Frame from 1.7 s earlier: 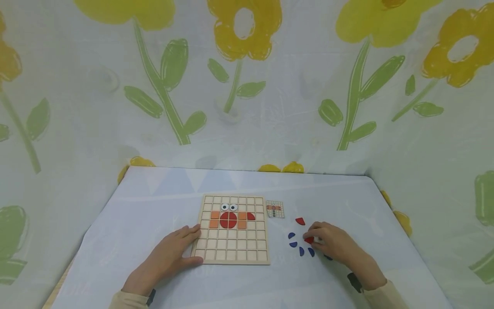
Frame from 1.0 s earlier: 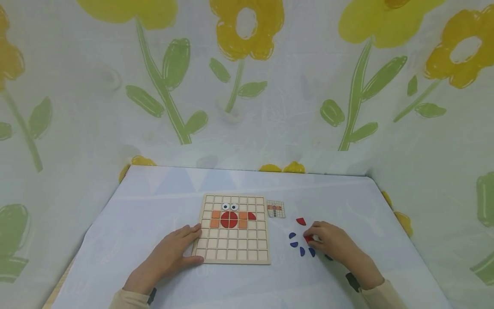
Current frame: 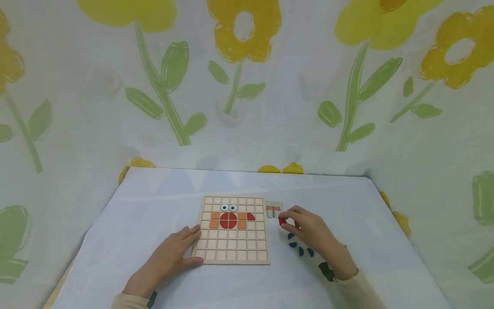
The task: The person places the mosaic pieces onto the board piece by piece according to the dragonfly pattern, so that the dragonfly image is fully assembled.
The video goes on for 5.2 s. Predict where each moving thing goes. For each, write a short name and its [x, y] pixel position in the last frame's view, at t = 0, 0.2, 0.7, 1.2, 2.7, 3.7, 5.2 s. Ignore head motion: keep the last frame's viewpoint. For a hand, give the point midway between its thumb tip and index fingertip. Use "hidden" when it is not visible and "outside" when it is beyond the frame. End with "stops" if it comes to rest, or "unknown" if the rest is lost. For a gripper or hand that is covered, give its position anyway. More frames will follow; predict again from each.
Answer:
red quarter-circle piece: [282, 221] [275, 218] [260, 211] [251, 221] [250, 224] stops
right hand: [280, 225] [272, 221] [257, 214] [248, 225] [246, 228] [265, 219] [301, 233]

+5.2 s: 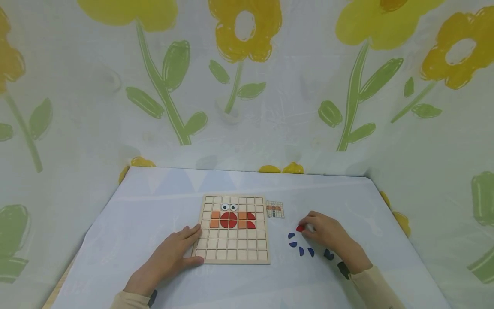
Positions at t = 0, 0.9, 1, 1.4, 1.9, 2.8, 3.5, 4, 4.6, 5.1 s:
red quarter-circle piece: [300, 228] [297, 227] [295, 226] [283, 220] [267, 217] [222, 212] [208, 214] stops
right hand: [301, 233] [297, 231] [295, 229] [282, 224] [266, 222] [221, 215] [205, 216] stops

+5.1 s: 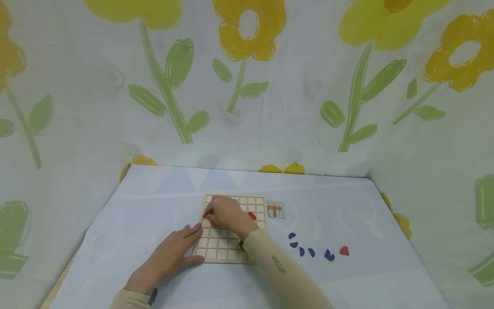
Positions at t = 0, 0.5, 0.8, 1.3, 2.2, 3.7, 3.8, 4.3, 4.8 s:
right hand: [204, 217] [205, 211] [215, 207] [251, 208] [328, 223] [343, 257] [343, 257] [342, 257] [340, 247]

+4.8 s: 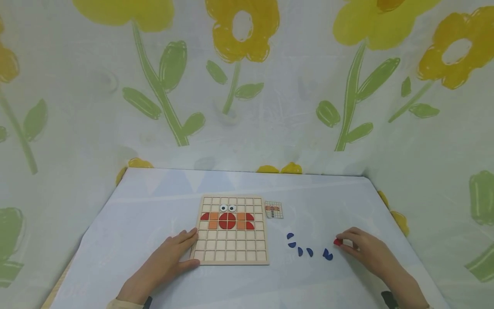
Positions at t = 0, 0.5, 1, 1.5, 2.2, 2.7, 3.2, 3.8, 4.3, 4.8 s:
red quarter-circle piece: [337, 242] [324, 239] [295, 227] [264, 222] [230, 212] [213, 211] [204, 221] [203, 225] stops
right hand: [338, 247] [323, 242] [295, 231] [264, 225] [229, 215] [211, 213] [203, 224] [201, 228] stops

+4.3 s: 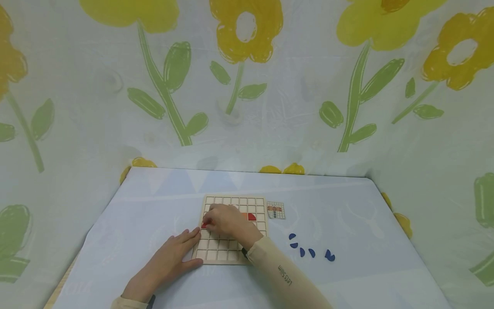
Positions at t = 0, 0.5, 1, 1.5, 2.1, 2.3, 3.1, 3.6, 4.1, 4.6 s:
right hand: [203, 228] [203, 227] [202, 226] [211, 212] [261, 211] [279, 215] [291, 239] stops

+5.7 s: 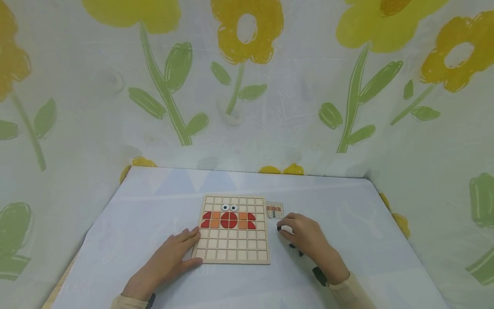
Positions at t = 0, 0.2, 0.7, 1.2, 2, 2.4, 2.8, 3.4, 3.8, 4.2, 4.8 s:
blue semicircle piece: [279, 228] [267, 226] [234, 227] [225, 230] stops
right hand: [278, 233] [265, 230] [232, 231] [222, 235] [221, 236] [222, 237] [222, 237] [224, 236] [234, 231] [256, 233] [287, 243]

